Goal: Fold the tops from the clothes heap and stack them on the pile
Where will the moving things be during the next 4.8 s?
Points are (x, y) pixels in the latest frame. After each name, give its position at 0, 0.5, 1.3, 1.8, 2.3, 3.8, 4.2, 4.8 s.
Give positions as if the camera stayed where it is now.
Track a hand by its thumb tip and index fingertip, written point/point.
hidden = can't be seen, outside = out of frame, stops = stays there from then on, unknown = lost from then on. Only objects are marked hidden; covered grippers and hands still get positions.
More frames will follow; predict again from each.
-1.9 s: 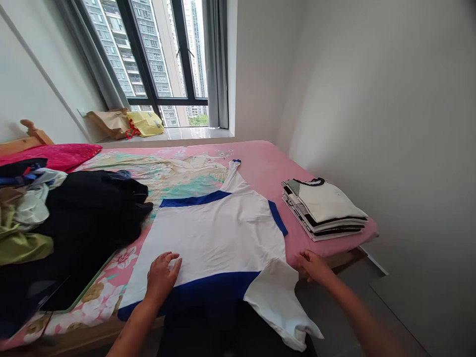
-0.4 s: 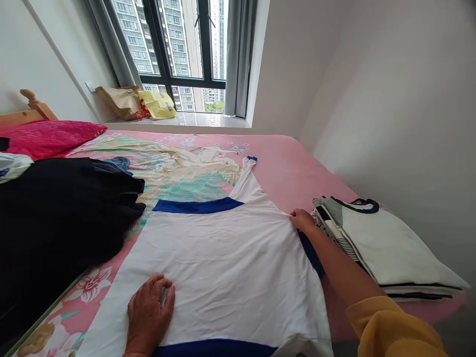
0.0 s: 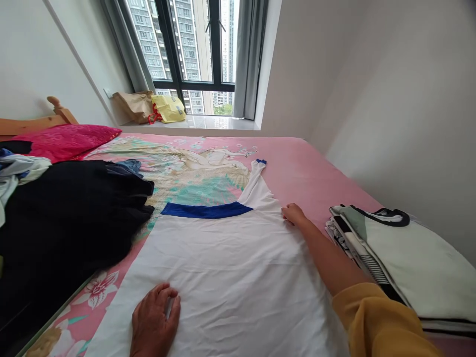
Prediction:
white long-sleeved top with blue trim: (222, 278) (223, 274) (218, 272) (218, 273) (228, 262) (227, 294) (230, 282) (226, 281)
left hand: (177, 299)/(176, 294) (176, 301)/(175, 295) (172, 305)/(174, 299) (168, 306)/(172, 301) (166, 309)/(171, 304) outside outside outside
right hand: (283, 212)/(284, 212) (275, 199)/(276, 198) (236, 201)/(235, 199) (184, 214)/(184, 212) (166, 210)/(170, 208) outside outside outside

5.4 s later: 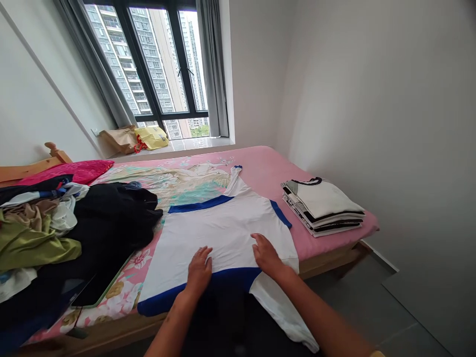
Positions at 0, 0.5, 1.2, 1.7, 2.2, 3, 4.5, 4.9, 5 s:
left hand: (209, 258)/(212, 249) (238, 241)/(235, 230) unknown
right hand: (256, 245)/(251, 235) (254, 237)/(254, 227) (291, 225)/(292, 229) (244, 226)/(242, 218) (253, 227)/(256, 218) (308, 309)/(299, 286) (291, 309)/(285, 305) (287, 304)/(284, 304) (287, 304)/(285, 302)

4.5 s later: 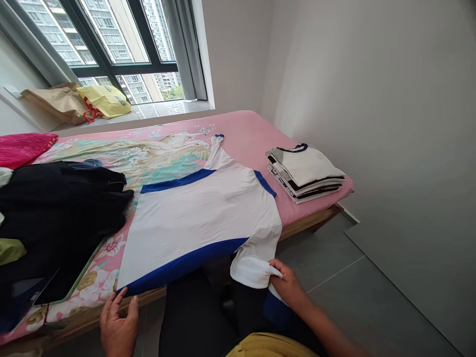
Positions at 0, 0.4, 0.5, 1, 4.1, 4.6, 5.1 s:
white long-sleeved top with blue trim: (205, 215) (206, 215) (210, 216) (210, 218) (203, 200) (206, 202) (202, 199)
left hand: (136, 294)/(127, 286) (126, 297)/(130, 297) (125, 297)/(132, 297) (128, 294)/(133, 291) (130, 250)/(126, 259) (131, 256)/(129, 260) (185, 246)/(189, 235)
right hand: (271, 274)/(265, 271) (267, 268)/(265, 268) (267, 268)/(266, 265) (275, 268)/(275, 261) (267, 213)/(274, 219) (269, 212)/(276, 219) (271, 208)/(275, 211)

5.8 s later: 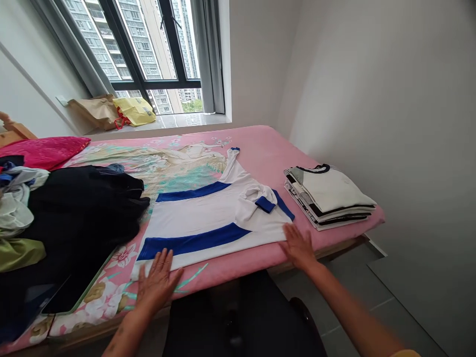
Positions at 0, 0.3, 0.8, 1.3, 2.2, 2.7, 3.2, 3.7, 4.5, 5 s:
white long-sleeved top with blue trim: (219, 213) (219, 213) (217, 212) (220, 211) (229, 207) (223, 210) (221, 211) (226, 215) stops
left hand: (183, 269)/(175, 251) (197, 266)/(194, 249) (182, 269)/(178, 252) (207, 237)/(205, 229) (234, 156)/(238, 155) (196, 121)/(199, 119) unknown
right hand: (279, 241)/(281, 227) (272, 249)/(266, 237) (288, 227)/(290, 230) (289, 227)/(288, 229) (295, 233)/(289, 228) (295, 231)/(299, 235) (294, 223)/(295, 228) (240, 259)/(232, 244) (231, 250)/(231, 229) (231, 250)/(231, 226)

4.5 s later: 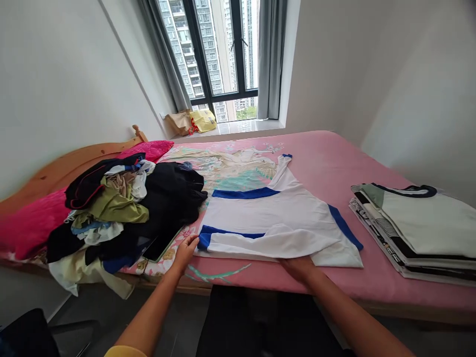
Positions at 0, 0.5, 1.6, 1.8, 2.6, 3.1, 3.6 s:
left hand: (203, 238)/(202, 240) (201, 254)/(195, 259) (239, 171)/(241, 157) (216, 192)/(217, 179) (202, 240)/(204, 235) (196, 242)/(199, 236) (172, 246)/(170, 241)
right hand: (277, 254)/(277, 233) (276, 254)/(278, 231) (273, 249)/(277, 229) (273, 249)/(265, 236) (304, 240)/(306, 256) (312, 254)/(314, 268) (308, 263)/(309, 271)

